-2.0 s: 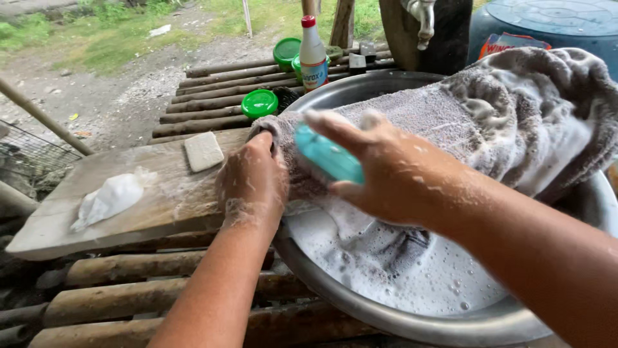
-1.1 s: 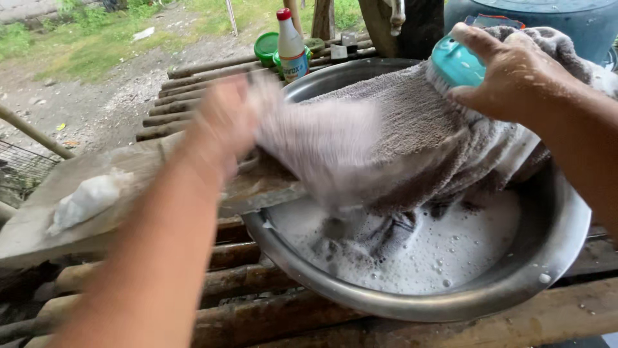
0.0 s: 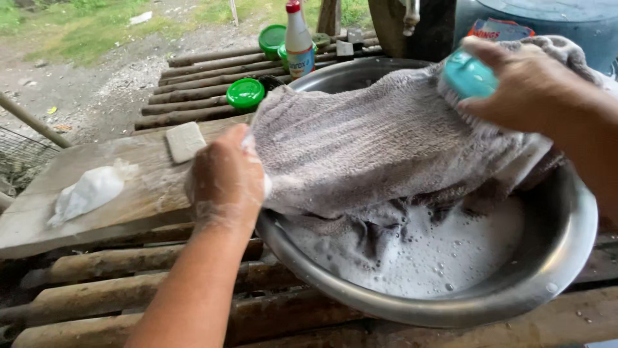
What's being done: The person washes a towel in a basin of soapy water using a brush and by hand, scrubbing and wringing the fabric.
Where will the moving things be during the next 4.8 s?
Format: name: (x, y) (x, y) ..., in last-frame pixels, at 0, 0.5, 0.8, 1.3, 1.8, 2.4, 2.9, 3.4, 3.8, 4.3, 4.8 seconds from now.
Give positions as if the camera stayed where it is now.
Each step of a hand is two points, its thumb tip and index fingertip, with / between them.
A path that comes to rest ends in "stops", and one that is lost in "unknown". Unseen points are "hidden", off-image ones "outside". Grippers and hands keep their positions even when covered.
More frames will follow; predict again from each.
grey towel: (406, 140) (378, 144) (403, 131) (390, 159) (374, 133) (372, 132) (366, 145) (364, 151) (368, 131) (400, 137) (394, 155)
teal scrub brush: (468, 82) (429, 80) (347, 127) (381, 120) (405, 250) (402, 229) (337, 68) (381, 100) (439, 85) (456, 73) (374, 115)
left hand: (242, 150)/(242, 124) (241, 160)/(243, 134) (241, 161)/(245, 136) (237, 157)/(242, 142) (245, 150)/(249, 153) (245, 143)/(248, 151) (243, 149)/(247, 149) (240, 152)/(247, 153) (241, 142)/(244, 135) (338, 105)/(350, 127) (244, 147)/(235, 147)
right hand: (436, 111)/(445, 60) (408, 114)/(405, 50) (349, 165)/(335, 96) (368, 165)/(359, 101) (449, 274)/(404, 212) (426, 259)/(409, 241) (336, 145)/(344, 125) (386, 66)/(381, 94) (430, 122)/(435, 46) (441, 105)/(471, 19) (382, 94)/(384, 84)

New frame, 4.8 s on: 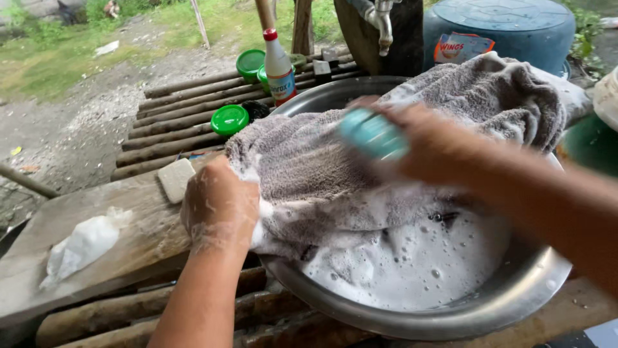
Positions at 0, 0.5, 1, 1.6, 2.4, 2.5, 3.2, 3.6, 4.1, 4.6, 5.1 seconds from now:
grey towel: (396, 174) (389, 172) (396, 165) (417, 146) (383, 182) (405, 138) (369, 161) (376, 167) (387, 163) (431, 149) (395, 167)
teal scrub brush: (373, 137) (360, 129) (392, 126) (453, 84) (355, 141) (331, 173) (397, 92) (385, 125) (440, 106) (534, 73) (428, 85)
left hand: (247, 179)/(237, 178) (258, 183)/(250, 182) (262, 182)/(253, 180) (361, 131)/(341, 140) (275, 173)/(255, 171) (249, 166)/(241, 178) (275, 181)/(262, 175) (276, 178)/(261, 166) (279, 178)/(264, 173) (397, 122)/(408, 153) (309, 127)/(291, 146)
right hand: (381, 118)/(379, 107) (377, 102)/(377, 132) (410, 170)/(373, 122) (454, 117)/(458, 53) (377, 182)/(359, 119) (366, 198)/(337, 135) (362, 130)/(362, 109) (380, 161)/(365, 104) (437, 137)/(439, 81) (518, 74)/(531, 48) (434, 99)/(429, 92)

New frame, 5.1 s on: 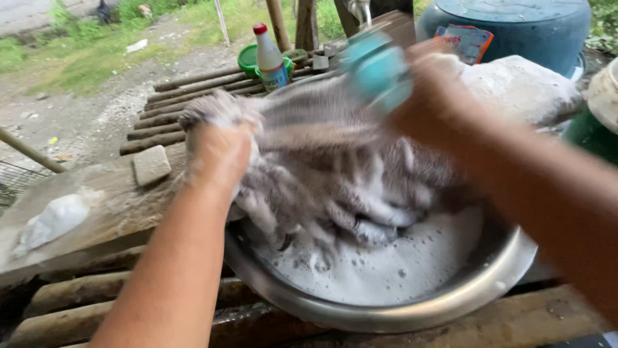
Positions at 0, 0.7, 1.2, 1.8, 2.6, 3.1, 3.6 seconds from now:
grey towel: (348, 155) (333, 169) (351, 150) (340, 186) (343, 150) (353, 146) (353, 156)
teal scrub brush: (377, 72) (351, 137) (460, 85) (302, 122) (445, 83) (461, 77) (416, 67)
left hand: (261, 113)/(250, 132) (237, 160)/(219, 169) (261, 117)/(280, 128) (267, 143)/(240, 154) (243, 158)/(224, 156) (246, 159)/(223, 155) (249, 155)/(225, 150)
right hand: (379, 86)/(382, 81) (363, 151)/(355, 120) (450, 87)/(463, 76) (321, 149)/(291, 83) (415, 131)/(406, 73) (415, 112)/(435, 89) (392, 106)/(386, 51)

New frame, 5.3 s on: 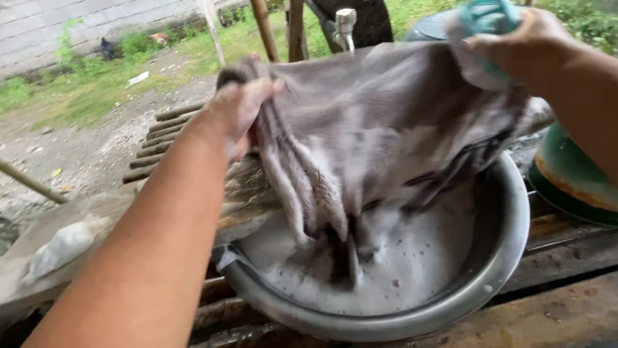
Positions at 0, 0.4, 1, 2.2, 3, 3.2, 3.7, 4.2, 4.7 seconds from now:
grey towel: (372, 135) (401, 138) (396, 135) (342, 177) (348, 169) (351, 146) (344, 164) (323, 164) (315, 172)
teal scrub brush: (488, 34) (292, 149) (307, 174) (397, 103) (422, 103) (466, 47) (416, 78) (368, 120) (387, 117)
left hand: (283, 81)/(283, 91) (253, 164)/(240, 161) (241, 177)/(234, 170) (213, 191)/(209, 183) (223, 107)/(246, 133) (215, 93)/(227, 98) (240, 153)/(242, 159) (218, 184)/(214, 175) (223, 187)/(226, 185)
right hand: (459, 54)/(475, 47) (338, 152)/(325, 124) (325, 173)/(310, 138) (369, 140)/(360, 116) (424, 100)/(436, 93) (459, 76)/(475, 68) (398, 114)/(412, 60) (351, 153)/(349, 103) (369, 150)/(369, 95)

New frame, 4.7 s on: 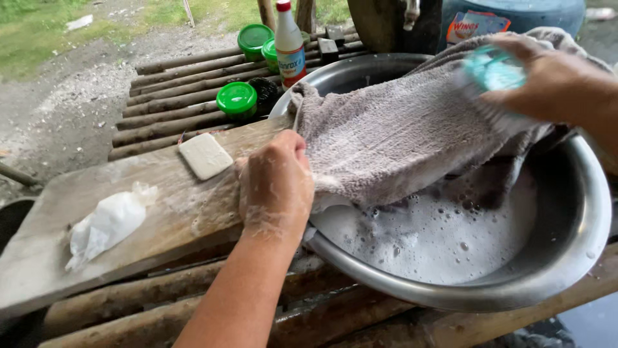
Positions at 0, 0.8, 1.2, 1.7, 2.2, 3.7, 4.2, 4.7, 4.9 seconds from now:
grey towel: (425, 130) (424, 98) (428, 95) (422, 142) (419, 140) (438, 124) (412, 112) (436, 98) (415, 133)
teal scrub brush: (494, 73) (341, 116) (376, 136) (402, 105) (400, 101) (461, 205) (462, 122) (358, 128) (448, 81)
left hand: (303, 147)/(304, 145) (291, 152)/(277, 112) (294, 149)/(288, 121) (298, 151)/(294, 124) (298, 153)/(302, 145) (307, 150)/(310, 142) (304, 155)/(308, 145) (294, 150)/(277, 111) (296, 155)/(280, 115)
right hand: (469, 110)/(469, 48) (352, 153)/(315, 88) (393, 164)/(366, 94) (402, 144)/(386, 83) (394, 141)/(381, 80) (485, 227)/(444, 205) (496, 159)/(491, 125) (363, 151)/(355, 73) (431, 117)/(422, 49)

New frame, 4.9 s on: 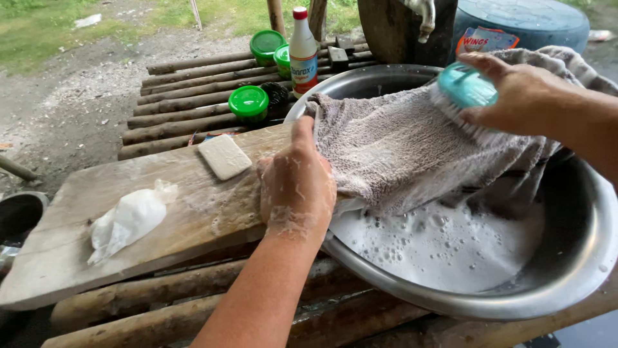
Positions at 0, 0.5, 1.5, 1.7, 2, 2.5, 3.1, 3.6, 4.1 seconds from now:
grey towel: (435, 140) (439, 137) (435, 149) (434, 151) (499, 118) (481, 122) (479, 132) (450, 135) (425, 163)
teal scrub brush: (466, 91) (489, 81) (474, 86) (505, 73) (434, 148) (411, 146) (513, 216) (510, 240) (510, 240)
left hand: (314, 157)/(300, 118) (313, 156)/(312, 129) (378, 129)/(348, 134) (336, 115)/(307, 117) (343, 157)/(312, 145) (319, 172)/(303, 166) (353, 123)/(319, 130) (349, 130)/(302, 89) (377, 145)/(350, 111)
right hand: (449, 126)/(441, 59) (463, 116)/(452, 62) (462, 113)/(463, 51) (477, 105)/(489, 38) (404, 181)/(381, 140) (422, 156)/(393, 115) (512, 250)/(465, 180) (518, 98)/(538, 91) (381, 145)/(367, 126)

